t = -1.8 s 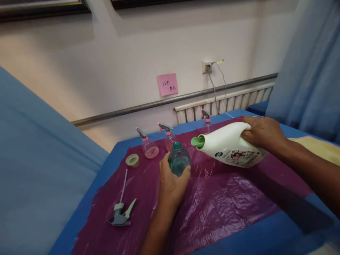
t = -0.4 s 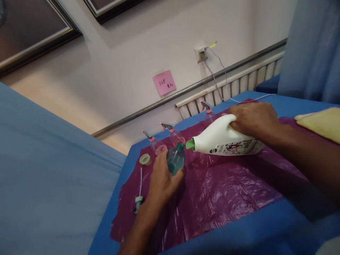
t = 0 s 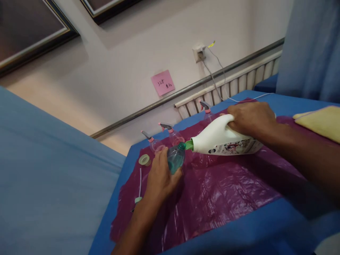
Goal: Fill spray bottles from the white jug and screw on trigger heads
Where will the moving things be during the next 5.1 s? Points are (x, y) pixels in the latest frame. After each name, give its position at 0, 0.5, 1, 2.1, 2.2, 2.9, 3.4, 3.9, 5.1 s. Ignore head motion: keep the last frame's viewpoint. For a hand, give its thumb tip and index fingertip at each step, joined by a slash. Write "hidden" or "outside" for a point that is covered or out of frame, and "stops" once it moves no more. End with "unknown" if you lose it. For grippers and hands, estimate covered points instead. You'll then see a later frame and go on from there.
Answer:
left hand: (177, 168)/(170, 148) (174, 168)/(171, 147) (171, 169)/(171, 147) (168, 170)/(171, 148) stops
right hand: (227, 119)/(232, 117) (227, 121)/(230, 118) (226, 122)/(230, 118) (223, 121)/(228, 119) (223, 121)/(228, 119) (224, 123)/(227, 120) (223, 124)/(225, 121) (221, 126)/(224, 122) (224, 124)/(226, 122)

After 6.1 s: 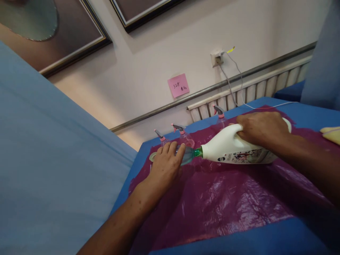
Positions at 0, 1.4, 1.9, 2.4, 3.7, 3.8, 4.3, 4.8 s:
left hand: (176, 165)/(184, 147) (176, 164)/(186, 147) (175, 163)/(185, 147) (176, 161)/(186, 146) (175, 162)/(187, 146) (175, 161)/(187, 146) (175, 159)/(188, 145) (175, 157)/(188, 144)

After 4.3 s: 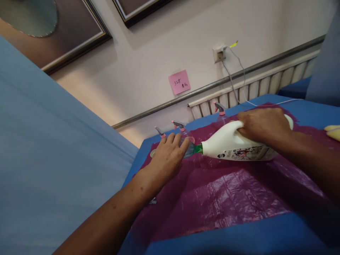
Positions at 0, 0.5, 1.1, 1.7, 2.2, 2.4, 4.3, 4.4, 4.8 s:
white jug with green spout: (239, 144) (239, 143) (239, 143) (241, 142) (243, 140) (247, 137) (290, 124) stops
teal translucent spray bottle: (188, 149) (188, 148) (189, 146) (192, 142) (195, 140) (189, 133) (212, 159) stops
gray and green trigger head: (152, 201) (152, 201) (152, 201) (152, 201) (152, 201) (152, 201) (152, 201) (146, 198) (150, 198)
left hand: (174, 156)/(187, 142) (174, 153)/(188, 141) (176, 152)/(190, 139) (182, 143)/(194, 136) (184, 139)/(195, 134) (178, 141)/(192, 126) (220, 172)/(203, 151) (219, 171)/(203, 151) (216, 169)/(202, 151)
right hand: (240, 126)/(243, 123) (241, 125)/(243, 123) (239, 126)/(242, 123) (241, 123)/(245, 121) (244, 121)/(247, 120) (250, 119)/(252, 118) (149, 202)/(149, 200) (146, 199)/(146, 198) (149, 194)/(150, 193)

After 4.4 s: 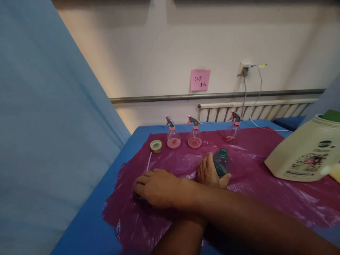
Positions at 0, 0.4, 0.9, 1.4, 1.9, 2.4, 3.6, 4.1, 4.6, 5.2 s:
gray and green trigger head: (139, 194) (142, 195) (174, 143) (261, 117) (230, 141) (234, 144) (225, 142) (224, 140) stops
right hand: (142, 195)/(140, 193) (144, 189)/(143, 189) (186, 142)/(179, 136) (249, 122)/(256, 114) (226, 147)/(225, 143) (230, 152)/(224, 146) (228, 146)/(224, 145) (229, 145)/(224, 146) (225, 147)/(227, 143) (230, 146)/(223, 147)

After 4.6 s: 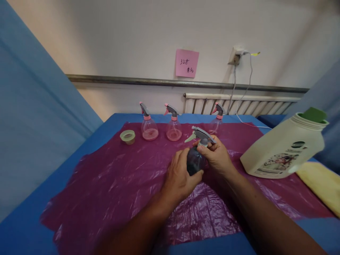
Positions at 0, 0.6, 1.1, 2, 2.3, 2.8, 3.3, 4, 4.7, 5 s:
teal translucent spray bottle: (195, 161) (195, 161) (196, 161) (194, 161) (195, 161) (196, 151) (205, 131) (199, 130) stops
gray and green trigger head: (201, 136) (200, 137) (203, 137) (202, 136) (203, 136) (209, 130) (214, 110) (204, 111) (199, 112) (199, 112)
left hand: (198, 171)/(192, 150) (198, 172)/(192, 150) (197, 172)/(193, 149) (197, 171)/(190, 149) (198, 172)/(190, 149) (198, 169)/(189, 146) (210, 191)/(206, 195) (209, 201)/(202, 202) (203, 185)/(194, 197) (198, 181)/(193, 191)
right hand: (197, 147)/(202, 142) (202, 146)/(197, 146) (195, 148)/(202, 143) (204, 147)/(198, 140) (200, 147)/(201, 144) (203, 143)/(204, 138) (208, 120)/(210, 118) (199, 119)/(203, 119) (169, 134)/(178, 122) (168, 134)/(178, 125)

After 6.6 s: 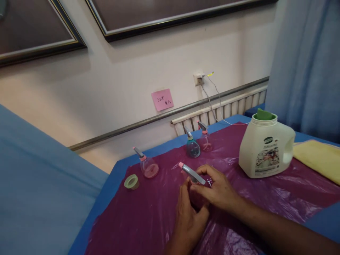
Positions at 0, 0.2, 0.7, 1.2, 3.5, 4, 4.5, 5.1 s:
pink translucent spray bottle: (199, 195) (198, 194) (197, 193) (199, 191) (208, 187) hidden hidden (202, 188)
gray and pink trigger head: (192, 174) (191, 173) (190, 176) (193, 180) (125, 254) outside (120, 245) (120, 245)
left hand: (205, 197)/(192, 181) (206, 196)/(191, 180) (206, 195)/(198, 182) (206, 197)/(198, 182) (217, 205)/(203, 184) unknown
right hand: (193, 185)/(195, 178) (193, 183)/(195, 177) (194, 186)/(193, 173) (195, 186)/(192, 176) (131, 241)/(127, 242) outside/(117, 254) (189, 218)/(177, 206) (283, 141)/(291, 132)

